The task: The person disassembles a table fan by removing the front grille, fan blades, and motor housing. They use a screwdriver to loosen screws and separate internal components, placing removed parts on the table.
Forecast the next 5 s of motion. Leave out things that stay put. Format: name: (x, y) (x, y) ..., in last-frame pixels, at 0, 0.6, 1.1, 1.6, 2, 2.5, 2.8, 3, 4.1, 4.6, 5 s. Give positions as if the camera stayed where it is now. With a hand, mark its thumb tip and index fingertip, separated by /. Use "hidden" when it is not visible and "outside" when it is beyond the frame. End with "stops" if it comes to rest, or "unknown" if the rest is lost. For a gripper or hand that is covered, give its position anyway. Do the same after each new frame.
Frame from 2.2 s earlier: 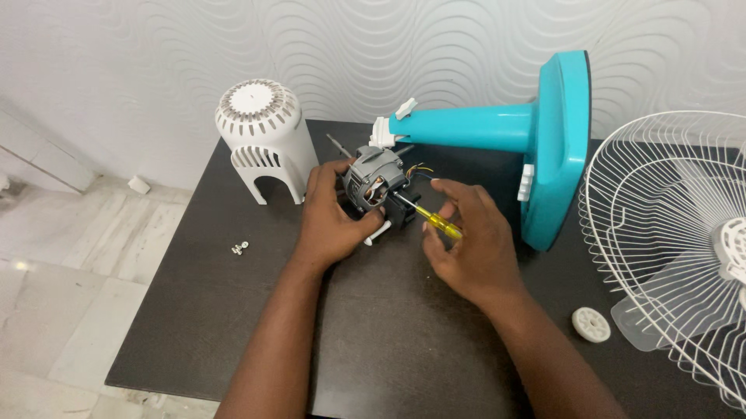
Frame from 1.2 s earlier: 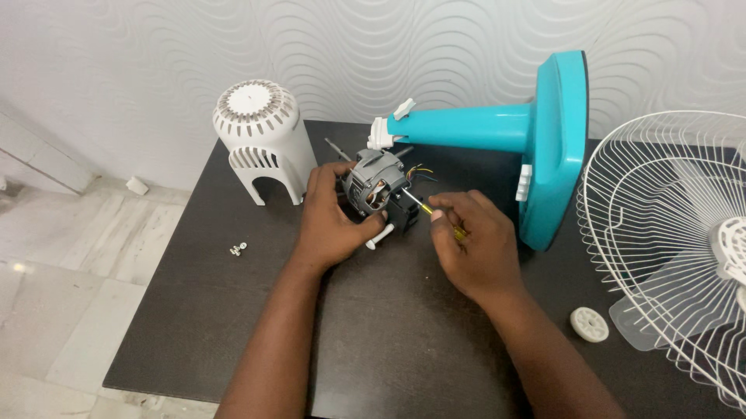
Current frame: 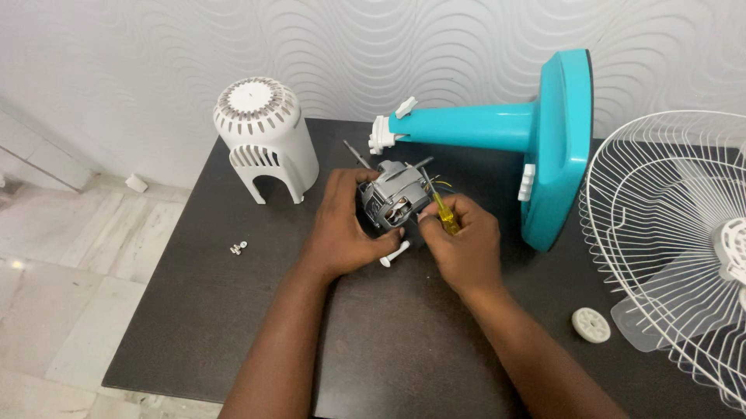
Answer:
yellow-handled screwdriver: (441, 206) (439, 208) (447, 203) (435, 207) (431, 211) stops
grey fan motor: (394, 196) (395, 197) (393, 195) (378, 184) stops
white oscillation pull knob: (390, 257) (391, 258) (391, 256) (382, 240) stops
left hand: (396, 235)/(373, 175) (395, 234)/(374, 175) (396, 232)/(372, 176) (383, 216)/(352, 163) stops
right hand: (424, 216)/(427, 216) (423, 219)/(427, 217) (430, 211)/(432, 213) (448, 213)/(442, 215) (447, 217)/(441, 223) (444, 217)/(440, 221) (445, 218)/(439, 222) (444, 215)/(437, 213) (441, 221)/(442, 191) (440, 222)/(441, 190) (433, 221)/(434, 192)

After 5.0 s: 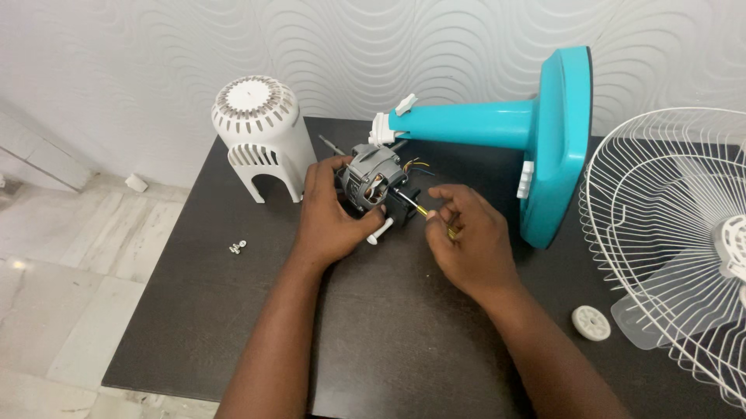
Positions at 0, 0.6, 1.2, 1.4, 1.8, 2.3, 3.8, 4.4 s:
yellow-handled screwdriver: (428, 214) (456, 202) (448, 205) stops
grey fan motor: (373, 178) (378, 182) (390, 194) (390, 193) (391, 193) stops
white oscillation pull knob: (377, 234) (379, 238) (388, 254) (387, 255) (387, 254) (386, 251) (384, 251) hidden
left hand: (379, 211)/(347, 159) (382, 215)/(351, 163) (391, 231)/(369, 171) (389, 232)/(368, 172) (390, 230)/(369, 172) (392, 228)/(366, 170) (392, 213)/(375, 176) (402, 222)/(399, 210)
right hand: (431, 219)/(432, 190) (428, 213)/(432, 199) (422, 220)/(427, 213) (424, 218)/(430, 212) (425, 217)/(429, 212) (425, 215)/(426, 208) (420, 214)/(432, 198) (416, 215)/(428, 197)

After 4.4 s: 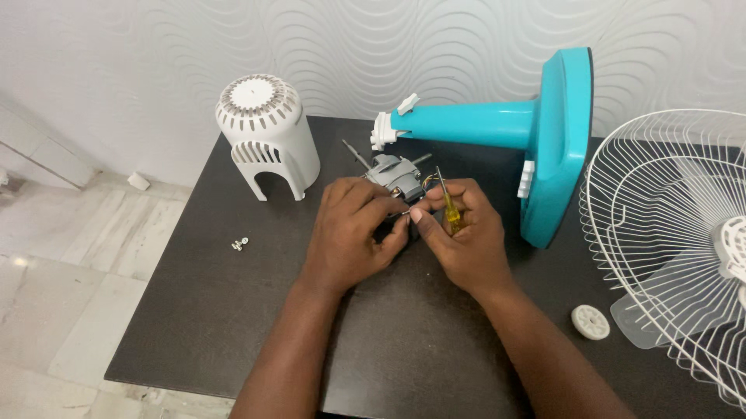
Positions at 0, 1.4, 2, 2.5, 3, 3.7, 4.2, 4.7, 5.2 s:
small metal screw: (404, 213) hidden hidden hidden hidden (245, 248) (242, 247) hidden hidden
left hand: (403, 220)/(400, 208) (297, 243)/(292, 237) (286, 242)/(292, 230) (288, 240)/(291, 223) (269, 252)/(259, 234) (248, 255)/(218, 243) (244, 249)/(223, 242) (246, 249)/(221, 247) (378, 227)/(349, 181)
right hand: (417, 214)/(430, 195) (420, 210)/(424, 199) (419, 210)/(425, 200) (420, 210)/(426, 201) (421, 209)/(425, 198) (420, 209)/(425, 199) (422, 209)/(426, 201) (436, 202)/(435, 198) (439, 203)/(433, 195)

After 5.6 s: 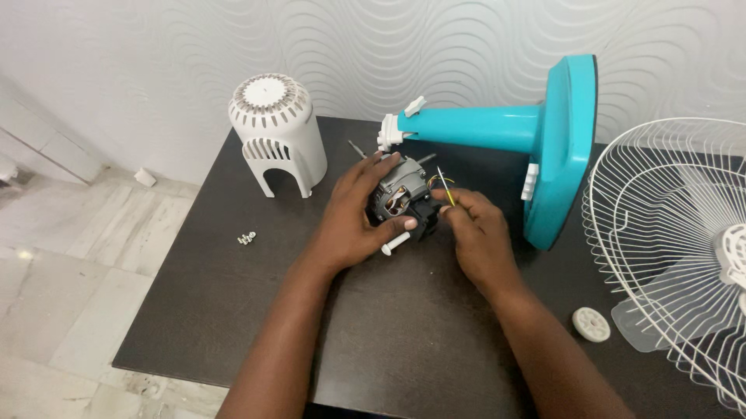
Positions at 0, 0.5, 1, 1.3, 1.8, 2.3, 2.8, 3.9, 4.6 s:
yellow-handled screwdriver: (451, 199) (444, 205) (440, 211) (430, 213) (433, 213) (433, 212) (449, 200) stops
grey fan motor: (401, 191) (396, 191) (388, 186) (383, 183) (385, 184) (390, 187) (396, 182) stops
white oscillation pull knob: (392, 246) (391, 245) (390, 235) (392, 233) (393, 235) (383, 238) (393, 228) stops
left hand: (415, 225)/(395, 155) (408, 227)/(389, 157) (403, 213)/(375, 152) (403, 212)/(372, 152) (400, 211)/(375, 152) (396, 210)/(375, 155) (395, 213)/(371, 159) (402, 227)/(374, 238) (399, 236)/(387, 217)
right hand: (449, 209)/(435, 194) (433, 214)/(428, 196) (414, 233)/(423, 187) (408, 246)/(415, 185) (410, 236)/(420, 187) (406, 233)/(424, 195) (415, 216)/(428, 186) stops

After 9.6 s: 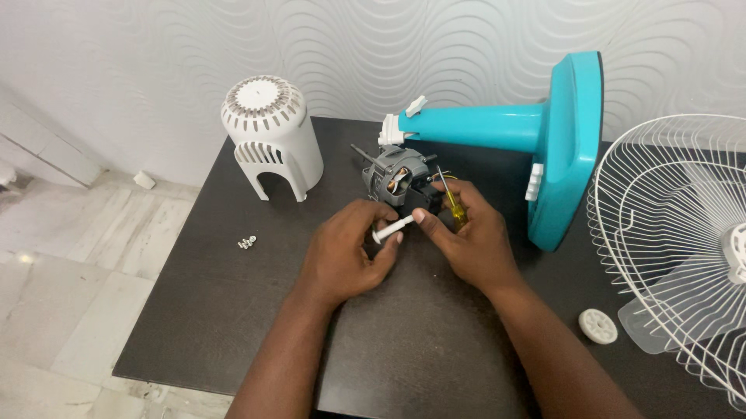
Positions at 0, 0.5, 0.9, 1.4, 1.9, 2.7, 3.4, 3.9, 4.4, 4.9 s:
yellow-handled screwdriver: (451, 199) (450, 201) (449, 203) (451, 203) (453, 203) (469, 206) (498, 289) (559, 328) (616, 347) (628, 349)
white oscillation pull knob: (385, 233) (385, 232) (389, 224) (396, 231) (401, 233) (410, 238) (443, 255) (509, 288) (572, 302) (597, 313)
left hand: (397, 235)/(390, 218) (393, 233)/(392, 215) (389, 232)/(384, 209) (397, 239)/(390, 224) (404, 240)/(399, 221) (411, 240)/(406, 223) (440, 263)/(444, 244) (508, 297)/(512, 279) (568, 312)/(569, 288) (587, 313)/(585, 295)
right hand: (416, 214)/(431, 188) (416, 216)/(432, 189) (417, 221)/(434, 193) (424, 220)/(439, 187) (424, 219)/(441, 187) (449, 198)/(453, 192) (483, 290)/(488, 283) (540, 323)/(553, 314) (603, 346)/(618, 336) (614, 346)/(634, 339)

